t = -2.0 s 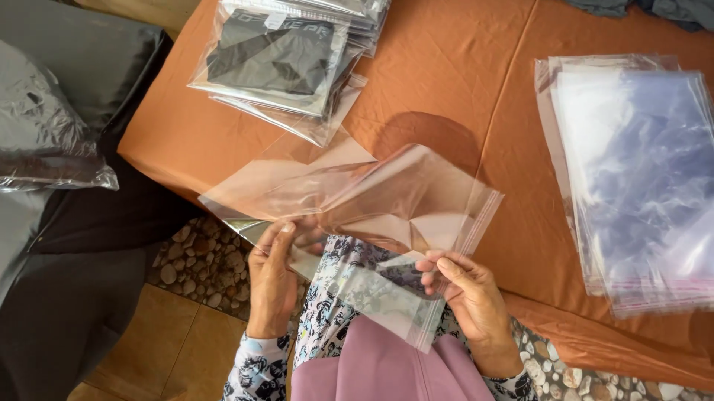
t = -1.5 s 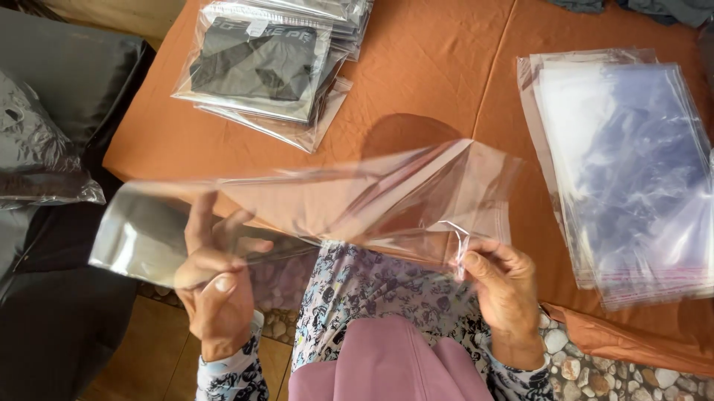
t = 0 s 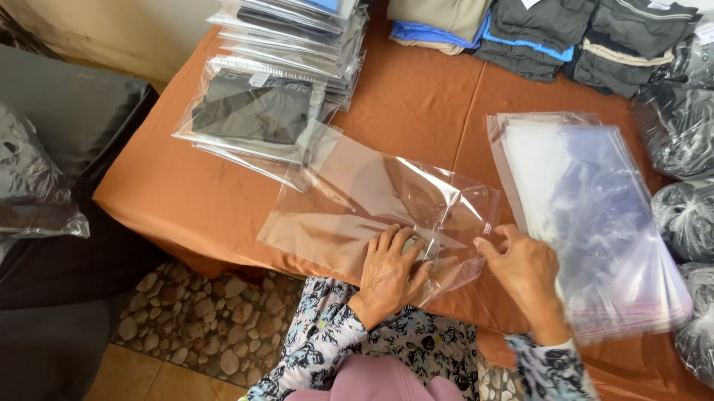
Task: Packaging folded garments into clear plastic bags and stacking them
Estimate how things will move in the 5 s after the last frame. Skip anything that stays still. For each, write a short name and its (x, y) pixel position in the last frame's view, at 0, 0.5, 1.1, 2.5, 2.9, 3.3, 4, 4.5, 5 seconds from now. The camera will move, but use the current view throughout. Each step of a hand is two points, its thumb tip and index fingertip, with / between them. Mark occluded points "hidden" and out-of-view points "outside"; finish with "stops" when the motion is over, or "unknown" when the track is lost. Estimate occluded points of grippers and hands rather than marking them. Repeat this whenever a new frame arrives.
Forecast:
folded dark gray Nike Pro boxers: (540, 16) (540, 16) (546, 0) (380, 260) (372, 311) (373, 326) (394, 304) (515, 315) (527, 316)
left hand: (431, 260)/(423, 241) (435, 260)/(426, 241) (410, 261)/(409, 261) (343, 253)/(371, 245) (346, 306)/(353, 296) (339, 322)/(351, 308) (374, 285)/(392, 275) (460, 295)/(436, 277) (439, 280)/(438, 279)
right hand: (477, 243)/(494, 235) (509, 71)/(502, 71) (550, 15)/(540, 24) (415, 261)/(407, 233) (411, 318)/(390, 303) (418, 311)/(411, 287) (381, 351)/(404, 290) (527, 330)/(534, 306) (536, 330)/(543, 305)

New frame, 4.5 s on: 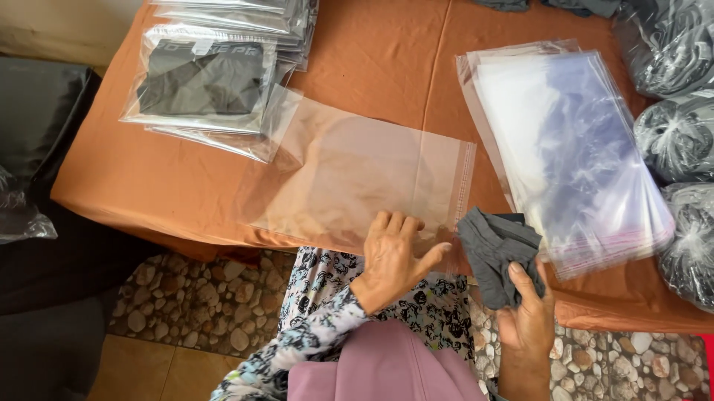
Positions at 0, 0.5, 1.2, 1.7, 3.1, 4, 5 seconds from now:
clear plastic bag: (359, 178) (363, 175) (361, 175) (337, 175) (336, 181) (340, 191) (352, 207)
folded dark gray Nike Pro boxers: (501, 256) (512, 255) (455, 246) (428, 215) (420, 228) (412, 217) (438, 210)
left hand: (445, 245)/(420, 230) (423, 232)/(422, 232) (407, 219)/(410, 212) (418, 220)/(420, 217) (392, 255)/(398, 280) (397, 275)/(389, 295) (267, 249)/(273, 238)
right hand: (516, 270)/(521, 246) (524, 269)/(530, 243) (460, 263)/(465, 228) (443, 233)/(431, 196) (429, 207)/(443, 168) (402, 288)/(388, 235) (450, 278)/(444, 248)

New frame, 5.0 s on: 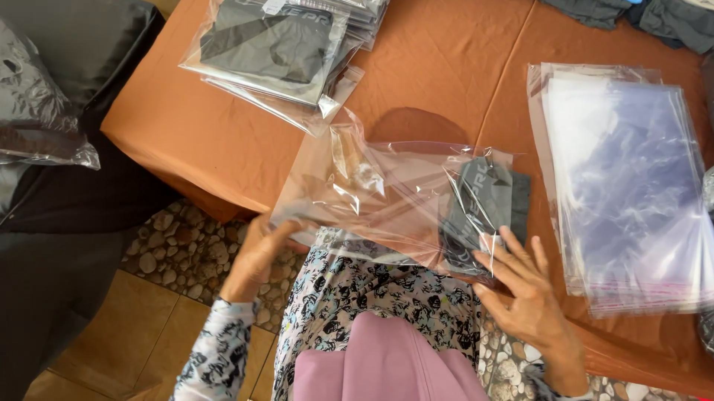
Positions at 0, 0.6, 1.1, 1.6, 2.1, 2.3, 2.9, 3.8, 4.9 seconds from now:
clear plastic bag: (388, 198) (395, 189) (414, 172) (415, 163) (412, 171) (413, 172) (410, 170) (426, 157) (431, 160)
folded dark gray Nike Pro boxers: (484, 218) (509, 212) (509, 212) (509, 212) (509, 212) (509, 212) (509, 212) (509, 212) (506, 187)
left hand: (302, 225)/(308, 215) (328, 118)/(312, 114) (339, 97)/(336, 93) (397, 244)/(398, 190) (389, 255)/(381, 193) (390, 259)/(379, 198) (439, 287)/(437, 222) (434, 271)/(415, 204) (524, 295)/(519, 217)
right hand: (478, 289)/(478, 257) (523, 152)/(524, 137) (545, 151)/(545, 149) (499, 273)/(502, 263) (486, 284)/(484, 282) (489, 293)/(488, 285) (530, 144)/(534, 142) (573, 173)/(581, 158) (507, 229)/(497, 195)

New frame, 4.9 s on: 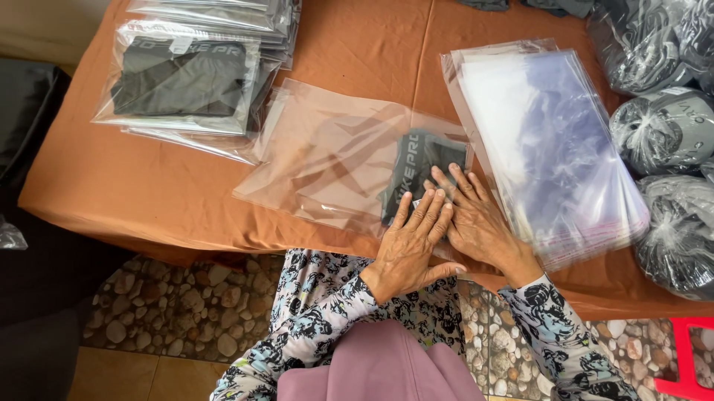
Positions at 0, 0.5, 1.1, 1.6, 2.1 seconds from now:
clear plastic bag: (359, 165) (350, 164) (351, 164) (351, 172) (342, 188)
folded dark gray Nike Pro boxers: (426, 178) (411, 180) (408, 185) (401, 191) (357, 188)
left hand: (467, 274)/(449, 202) (467, 282)/(453, 214) (426, 236)/(444, 257) (435, 243)/(444, 251) (433, 270)/(437, 281)
right hand: (443, 216)/(428, 186) (421, 214)/(412, 181) (434, 219)/(424, 187) (429, 226)/(410, 201) (388, 220)/(365, 196)

